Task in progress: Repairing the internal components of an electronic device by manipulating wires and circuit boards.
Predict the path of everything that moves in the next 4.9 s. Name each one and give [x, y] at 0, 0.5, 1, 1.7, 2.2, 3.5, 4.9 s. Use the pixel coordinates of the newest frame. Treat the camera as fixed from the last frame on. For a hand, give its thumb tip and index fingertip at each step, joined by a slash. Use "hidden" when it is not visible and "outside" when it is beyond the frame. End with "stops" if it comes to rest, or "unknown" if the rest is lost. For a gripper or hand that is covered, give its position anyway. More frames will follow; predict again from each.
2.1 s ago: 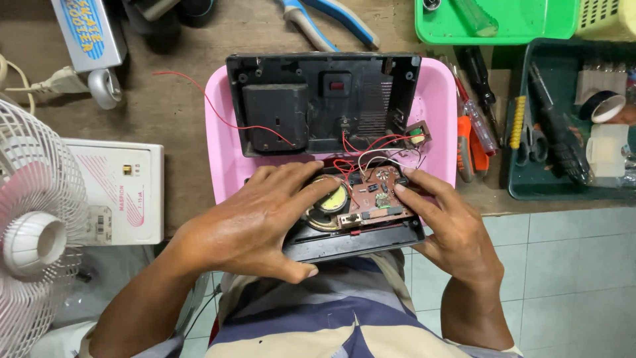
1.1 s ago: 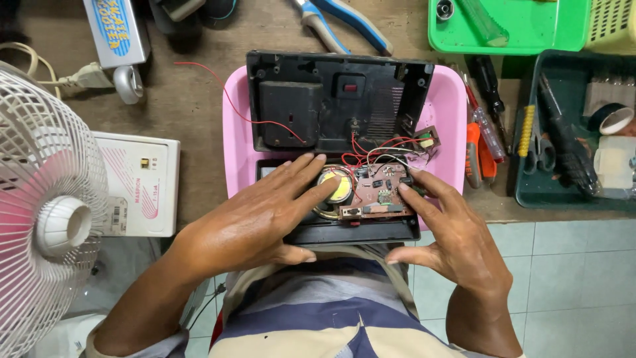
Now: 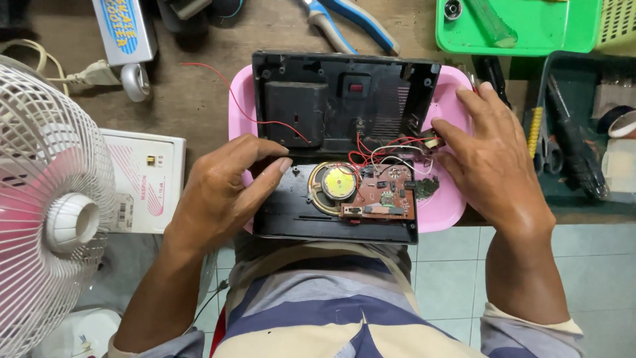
small brown transformer: [431, 140] [453, 145] [425, 128] [380, 115] [378, 114] [366, 126] [424, 130]
white wire: [396, 148] [403, 174] [399, 178] [391, 141] [392, 144] [411, 126] [405, 162]
left hand: [283, 165]/[284, 157] [278, 145]/[279, 135] [408, 131]/[419, 101] [376, 124]/[390, 98] [368, 113]/[394, 103] [359, 129]/[379, 98] [349, 154]/[356, 128]
right hand: [443, 154]/[436, 122] [456, 158]/[472, 133] [442, 142]/[448, 117] [424, 125]/[424, 100] [417, 133]/[415, 119] [416, 140]/[418, 118] [410, 153]/[421, 109]

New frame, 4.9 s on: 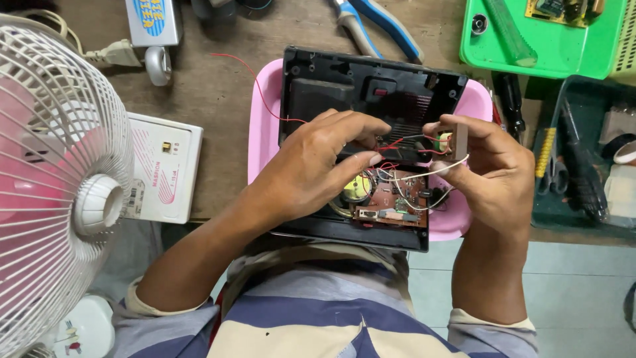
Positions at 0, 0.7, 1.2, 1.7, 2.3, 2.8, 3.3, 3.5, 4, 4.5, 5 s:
small brown transformer: [450, 141] [462, 146] [472, 143] [471, 142] [469, 136] [458, 135] [437, 139] [435, 138] [427, 135] hidden hidden
white wire: [432, 172] [432, 173] [435, 168] [436, 167] [431, 161] [431, 163] [415, 163] [413, 163] [416, 157] [413, 198] [409, 196]
left hand: [376, 159]/[385, 134] [247, 133]/[239, 169] [233, 137]/[250, 129] [265, 138]/[277, 134] [294, 145]/[296, 150] [310, 156]/[310, 158] [318, 160]/[315, 163] [319, 160]/[316, 163] [395, 154]/[387, 135] [376, 174]/[410, 123] [408, 118]/[410, 126]
right hand: [433, 163]/[447, 120] [441, 159]/[469, 130] [453, 154]/[482, 126] [455, 152]/[483, 125] [449, 149]/[481, 118] [448, 146]/[479, 118] [434, 149]/[449, 122] [432, 147]/[447, 120] [424, 147]/[437, 118] [425, 143]/[433, 113] [421, 141]/[432, 111]

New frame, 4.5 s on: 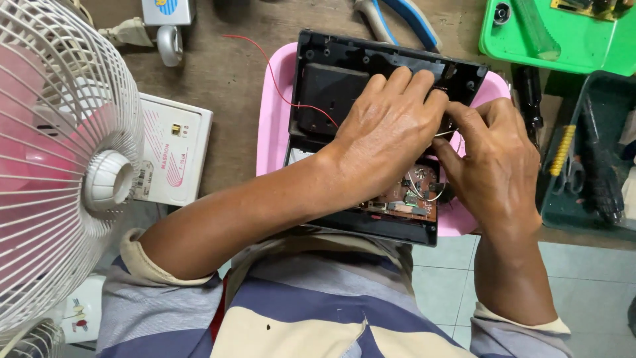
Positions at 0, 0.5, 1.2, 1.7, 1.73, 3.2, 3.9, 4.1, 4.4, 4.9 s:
white wire: [422, 192] [419, 190] [410, 139] [420, 138] [421, 138] [456, 155] [459, 155] [460, 155] [459, 154] [452, 182]
left hand: [386, 166]/[425, 114] [423, 109]/[425, 117] [383, 116]/[396, 98] [413, 102]/[402, 101] [421, 109]/[408, 102] [428, 118]/[426, 121] [432, 105]/[433, 124] [431, 108]/[433, 118] [429, 111]/[432, 122] [436, 123]/[442, 129]
right hand: [438, 136]/[449, 105] [435, 134]/[447, 103] [417, 139]/[440, 94] [466, 138]/[477, 121] [465, 140]/[475, 123] [460, 142]/[462, 137] stops

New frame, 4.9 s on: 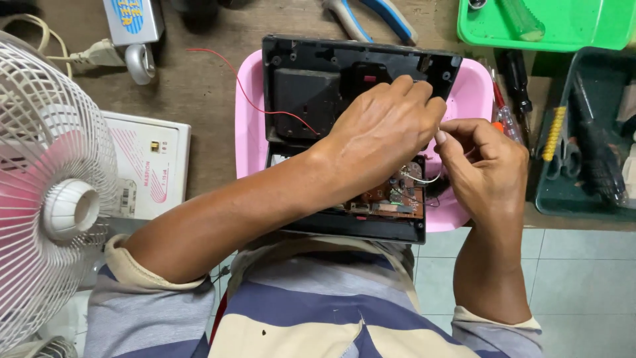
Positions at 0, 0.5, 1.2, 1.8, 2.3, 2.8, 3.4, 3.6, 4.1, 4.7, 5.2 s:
white wire: [435, 177] [442, 148] [444, 147] [409, 183] [396, 174] [421, 183] [432, 160] [431, 159] [433, 167] stops
thin black wire: [433, 202] [433, 202] [433, 202] [433, 202] [433, 202] [434, 199] [438, 186] stops
left hand: [413, 118]/[420, 124] [409, 127]/[409, 129] [403, 125]/[409, 128] [404, 123]/[411, 111] [419, 112]/[422, 114] [405, 123]/[408, 121] [402, 119]/[408, 119] [396, 123]/[414, 119] [408, 132]/[419, 125] [409, 127]/[423, 120] [406, 134]/[415, 131]
right hand: [442, 133]/[441, 128] [447, 131]/[443, 126] [448, 132]/[447, 125] [439, 147]/[441, 119] [442, 139]/[445, 114] [436, 131]/[440, 107] [454, 126]/[460, 103] [440, 135]/[451, 109] [430, 138]/[429, 113] [427, 136]/[430, 115] [434, 141]/[429, 117]

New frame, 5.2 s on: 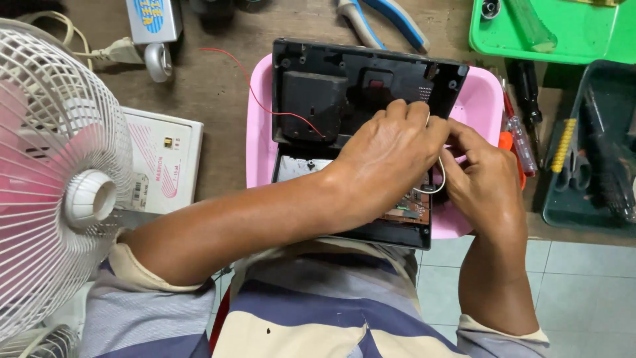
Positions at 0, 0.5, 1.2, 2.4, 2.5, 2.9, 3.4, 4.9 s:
small brown transformer: hidden [416, 125] [416, 125] [416, 125] [416, 125] [416, 125] [416, 125] [354, 117]
white wire: [442, 171] [443, 144] [443, 144] [443, 144] [443, 144] [443, 144] [443, 144] [376, 149]
left hand: [416, 140]/[424, 137] [274, 152]/[276, 140] [247, 159]/[234, 112] [244, 151]/[232, 110] [246, 151]/[233, 110] [249, 154]/[237, 121] [251, 153]/[242, 125] [251, 152]/[245, 126]
right hand: [443, 148]/[438, 124] [524, 143]/[525, 132] [517, 151]/[517, 143] [504, 140]/[506, 132] [501, 140]/[504, 134] [508, 159]/[510, 156] [368, 223]/[372, 195] [371, 119]/[356, 118]

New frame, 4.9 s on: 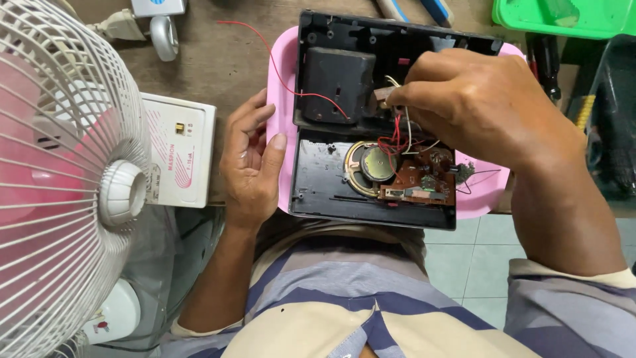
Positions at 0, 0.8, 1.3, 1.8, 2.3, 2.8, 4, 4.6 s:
white wire: [408, 131] [427, 116] stops
thin black wire: [482, 173] [482, 173] [482, 173] hidden hidden hidden [478, 176] [462, 187]
left hand: [279, 138]/[272, 109] [397, 206]/[395, 191] [390, 199]/[379, 195] [389, 194]/[383, 195] [391, 203]/[382, 195] [390, 198]/[380, 196] [410, 195]/[405, 188] [416, 193]/[401, 193]
right hand: [406, 99]/[389, 98] [455, 147]/[457, 138] [407, 197]/[403, 182] [401, 196]/[402, 185] [423, 196]/[414, 176] [422, 189]/[394, 191] [488, 187]/[489, 176] [466, 194]/[467, 184]

